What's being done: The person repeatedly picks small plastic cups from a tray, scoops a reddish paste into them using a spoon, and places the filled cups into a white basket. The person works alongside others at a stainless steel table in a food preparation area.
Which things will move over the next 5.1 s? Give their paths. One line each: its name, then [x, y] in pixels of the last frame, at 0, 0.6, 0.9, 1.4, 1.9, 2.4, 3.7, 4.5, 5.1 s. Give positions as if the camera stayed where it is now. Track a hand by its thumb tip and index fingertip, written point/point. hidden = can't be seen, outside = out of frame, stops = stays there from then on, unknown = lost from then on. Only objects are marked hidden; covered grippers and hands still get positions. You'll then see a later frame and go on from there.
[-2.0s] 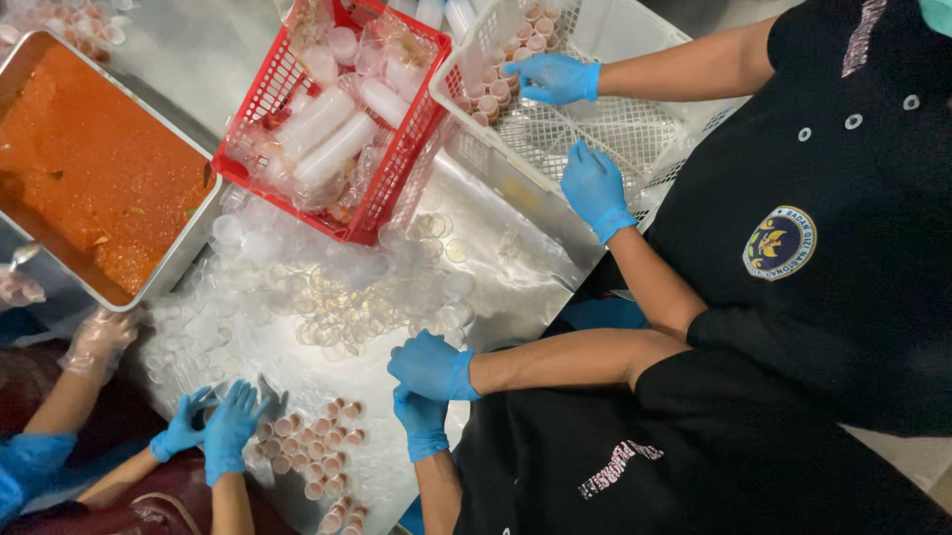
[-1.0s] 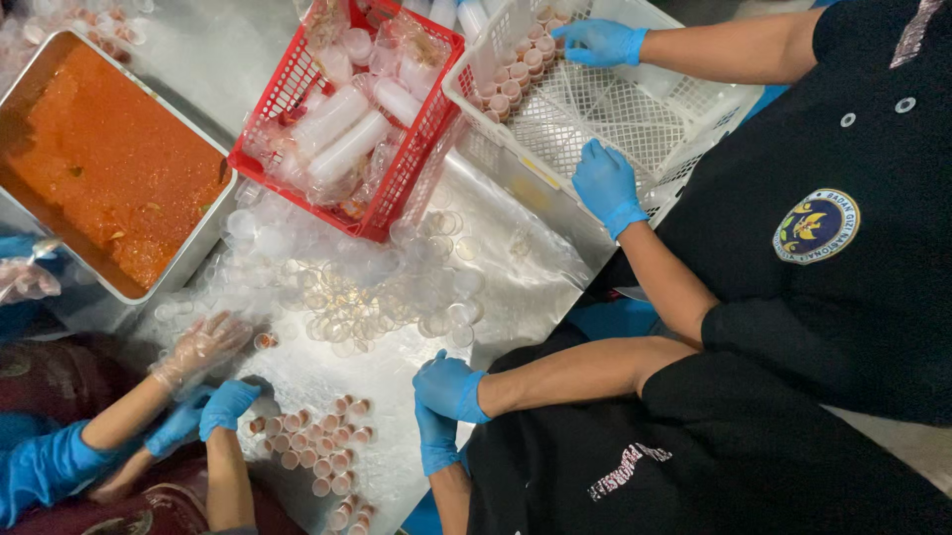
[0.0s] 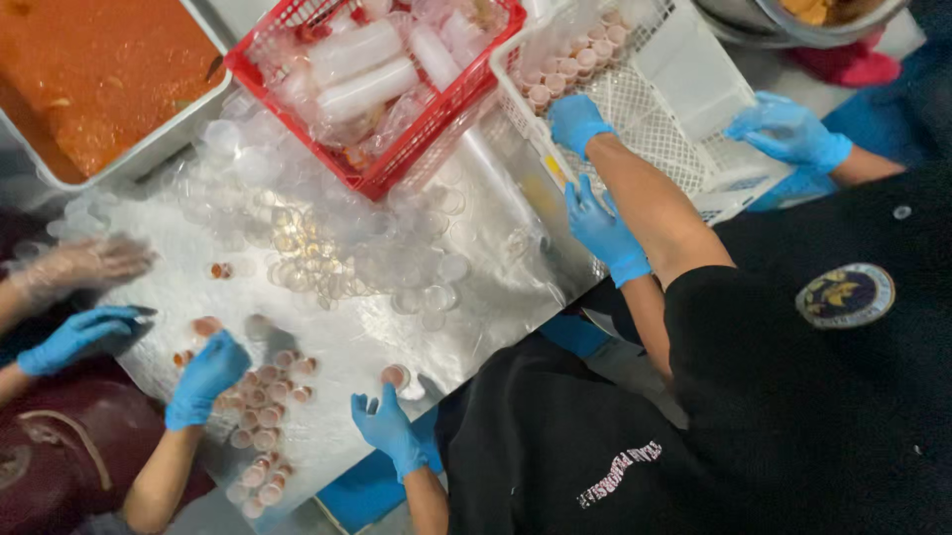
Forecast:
stack of small sauce cups: hidden hidden hidden [290, 457] [311, 451] hidden [550, 214] [550, 214] hidden
stack of small sauce cups: hidden hidden hidden hidden hidden hidden [310, 481] [497, 310] [501, 263]
left hand: [389, 382]/[356, 393] [433, 388]/[409, 401] [391, 419]/[378, 430] [298, 431]/[298, 454] [318, 434]/[308, 443] [348, 456]/[317, 462] [327, 456]/[306, 459] [505, 310]/[501, 291] [482, 323]/[481, 299]
right hand: [549, 123]/[552, 118] [530, 90]/[517, 93] [603, 51]/[608, 43] [360, 412]/[343, 416] [329, 475]/[300, 452] [335, 366]/[325, 359] [416, 268]/[421, 238] [492, 305]/[493, 297] [510, 328]/[511, 308]

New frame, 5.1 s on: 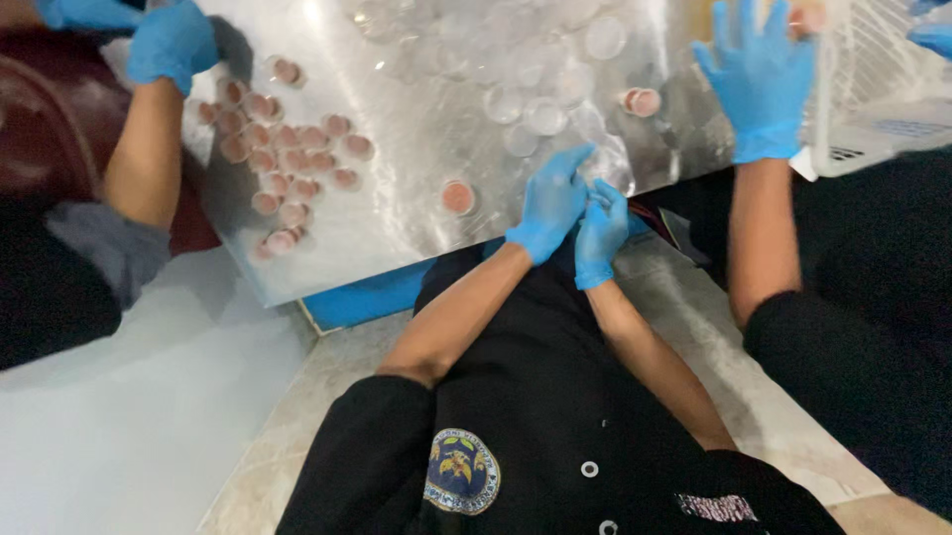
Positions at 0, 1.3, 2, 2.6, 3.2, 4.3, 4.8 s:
stack of small sauce cups: hidden [296, 264] [519, 209] [558, 171] [611, 145] [626, 120] [626, 120]
stack of small sauce cups: hidden hidden hidden [580, 157] [648, 139] [653, 127] [653, 127]
left hand: [575, 169]/[589, 140] [313, 245]/[301, 234] [526, 212]/[531, 185] [565, 175]/[563, 138] [618, 150]/[622, 111] [615, 135]/[622, 86] [398, 225]/[387, 214]
right hand: [592, 188]/[601, 165] [295, 258]/[279, 228] [574, 143]/[585, 115] [562, 258]/[607, 216] [625, 140]/[648, 107] [609, 206]/[650, 180] [463, 219]/[457, 191]

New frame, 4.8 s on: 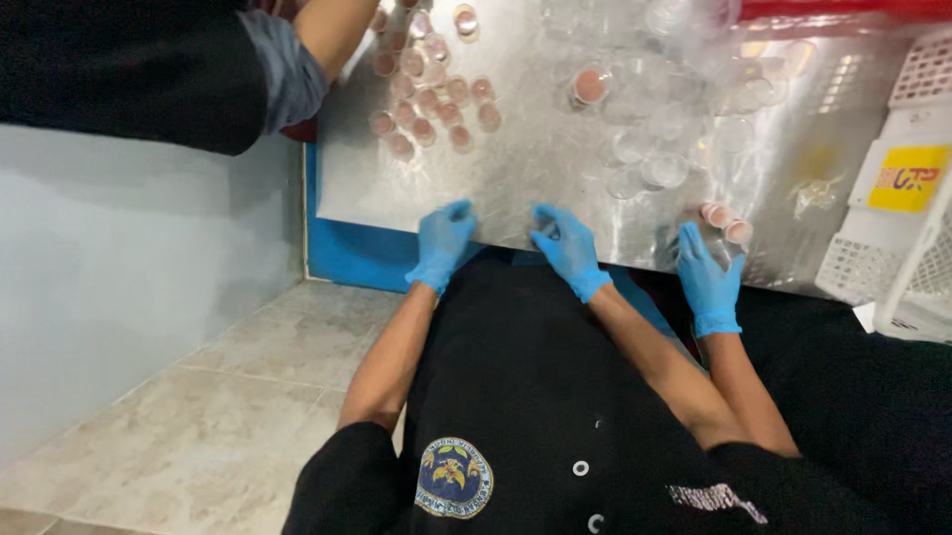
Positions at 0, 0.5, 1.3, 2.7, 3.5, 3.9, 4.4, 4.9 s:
stack of small sauce cups: hidden hidden hidden [547, 212] [527, 167] [657, 224] [682, 220] [682, 220]
stack of small sauce cups: hidden hidden hidden hidden hidden [526, 198] [570, 217] [499, 180]
left hand: [475, 213]/[468, 199] [434, 158]/[413, 141] [444, 183]/[423, 149] [536, 227]/[541, 192] [470, 142]/[464, 113] [521, 202]/[521, 185] [537, 234]/[559, 197] [417, 144]/[370, 101]
right hand: [534, 234]/[540, 209] [474, 160]/[474, 150] [489, 196]/[481, 179] [532, 213]/[546, 187] [523, 162]/[530, 150] [650, 224]/[676, 208] [608, 238]/[644, 211] [493, 194]/[493, 174]

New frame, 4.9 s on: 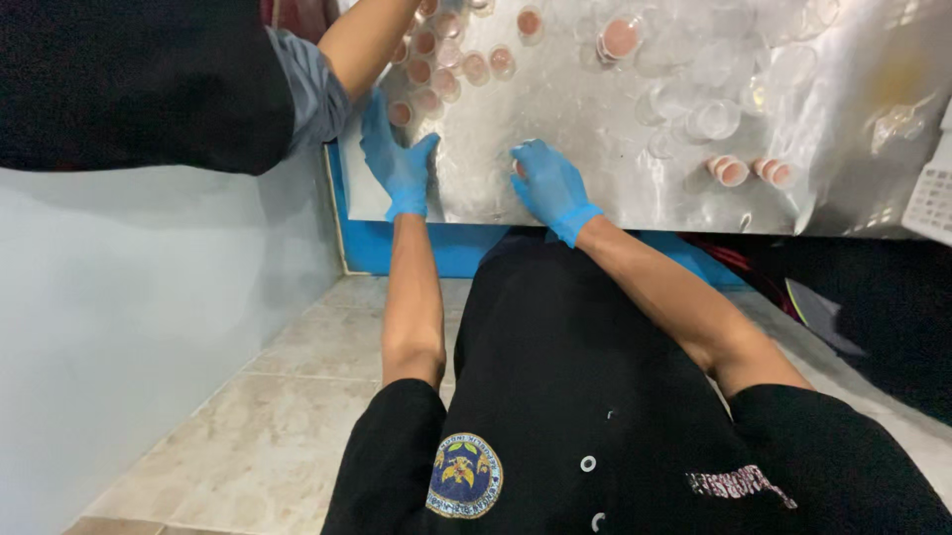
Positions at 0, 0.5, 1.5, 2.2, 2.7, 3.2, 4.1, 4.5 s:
stack of small sauce cups: [521, 160] [603, 175] [783, 206] [783, 206] [783, 206] [783, 206] hidden hidden
stack of small sauce cups: hidden hidden hidden hidden hidden [659, 176] [699, 175] [699, 175]
stack of small sauce cups: hidden hidden hidden hidden hidden hidden [453, 179] [486, 151]
left hand: [430, 134]/[375, 98] [514, 195]/[504, 150] [497, 130]/[462, 103] [483, 164]/[469, 142] [558, 193]/[550, 148] [448, 86]/[420, 47] [464, 179]/[444, 158] [501, 152]/[491, 128]
right hand: [516, 174]/[514, 153] [507, 168]/[504, 173] [760, 206]/[824, 202] [480, 146]/[471, 129] [558, 190]/[558, 178] [655, 181]/[673, 151] [481, 75]/[477, 34] [570, 193]/[564, 163]

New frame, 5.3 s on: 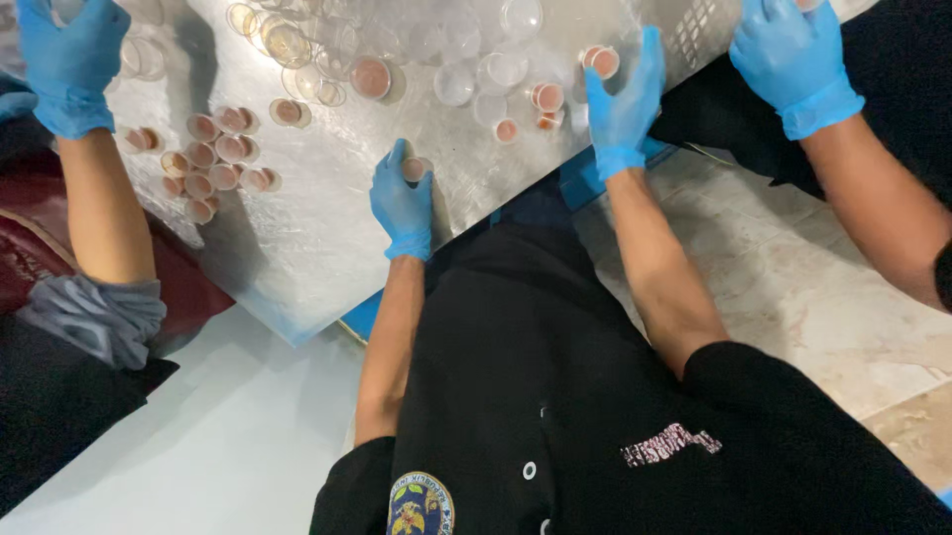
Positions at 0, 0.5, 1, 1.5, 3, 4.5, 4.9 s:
stack of small sauce cups: [547, 120] [526, 148] [549, 149] [592, 95] stops
stack of small sauce cups: [414, 169] [410, 177] [413, 180] [423, 170] [528, 121] stops
stack of small sauce cups: hidden hidden hidden hidden hidden [494, 162] [504, 128]
left hand: [430, 171]/[402, 142] [428, 180]/[410, 155] [427, 181]/[409, 153] [444, 174]/[417, 142] [439, 159]/[424, 133] [495, 162]/[486, 135] [505, 132]/[504, 97]
right hand: [595, 73]/[645, 38] [525, 149]/[532, 125] [543, 143]/[553, 119] [486, 165]/[487, 135] [528, 122]/[534, 94] [483, 172]/[481, 143] [459, 184]/[447, 151]

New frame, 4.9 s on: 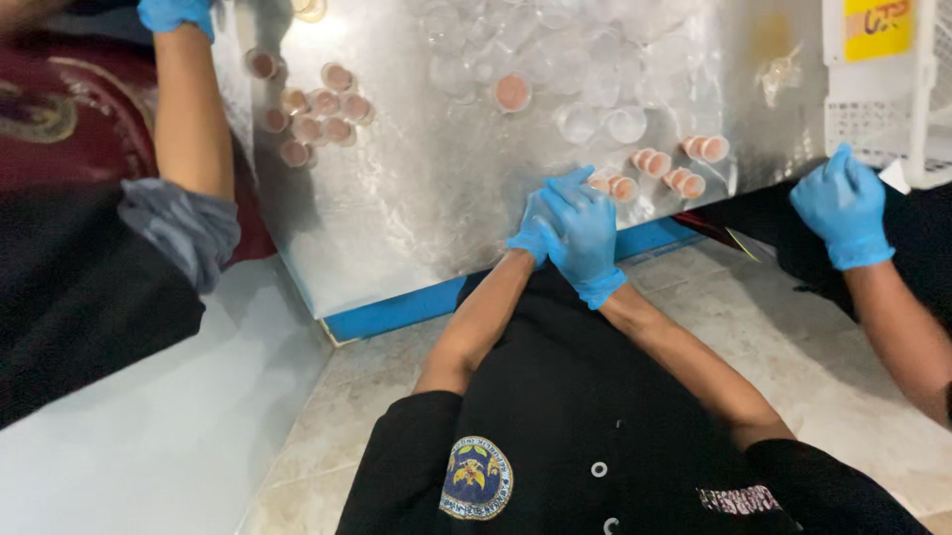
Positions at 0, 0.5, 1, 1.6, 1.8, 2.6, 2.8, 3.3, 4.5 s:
stack of small sauce cups: hidden hidden hidden hidden hidden [381, 217] [388, 220] [378, 223] [495, 207]
left hand: [585, 189]/[594, 158] [387, 270]/[369, 258] [443, 215]/[409, 172] [495, 222]/[489, 192] [388, 200]/[343, 191] [390, 203]/[360, 196] [398, 210]/[370, 202] [389, 217]/[357, 209] [443, 187]/[405, 146]
right hand: [540, 221]/[546, 189] [366, 89]/[325, 49] [466, 208]/[448, 161] [521, 190]/[516, 180] [521, 199]/[521, 158] [357, 113]/[352, 86] [318, 65]/[300, 54] [478, 191]/[476, 185] [488, 215]/[483, 195]

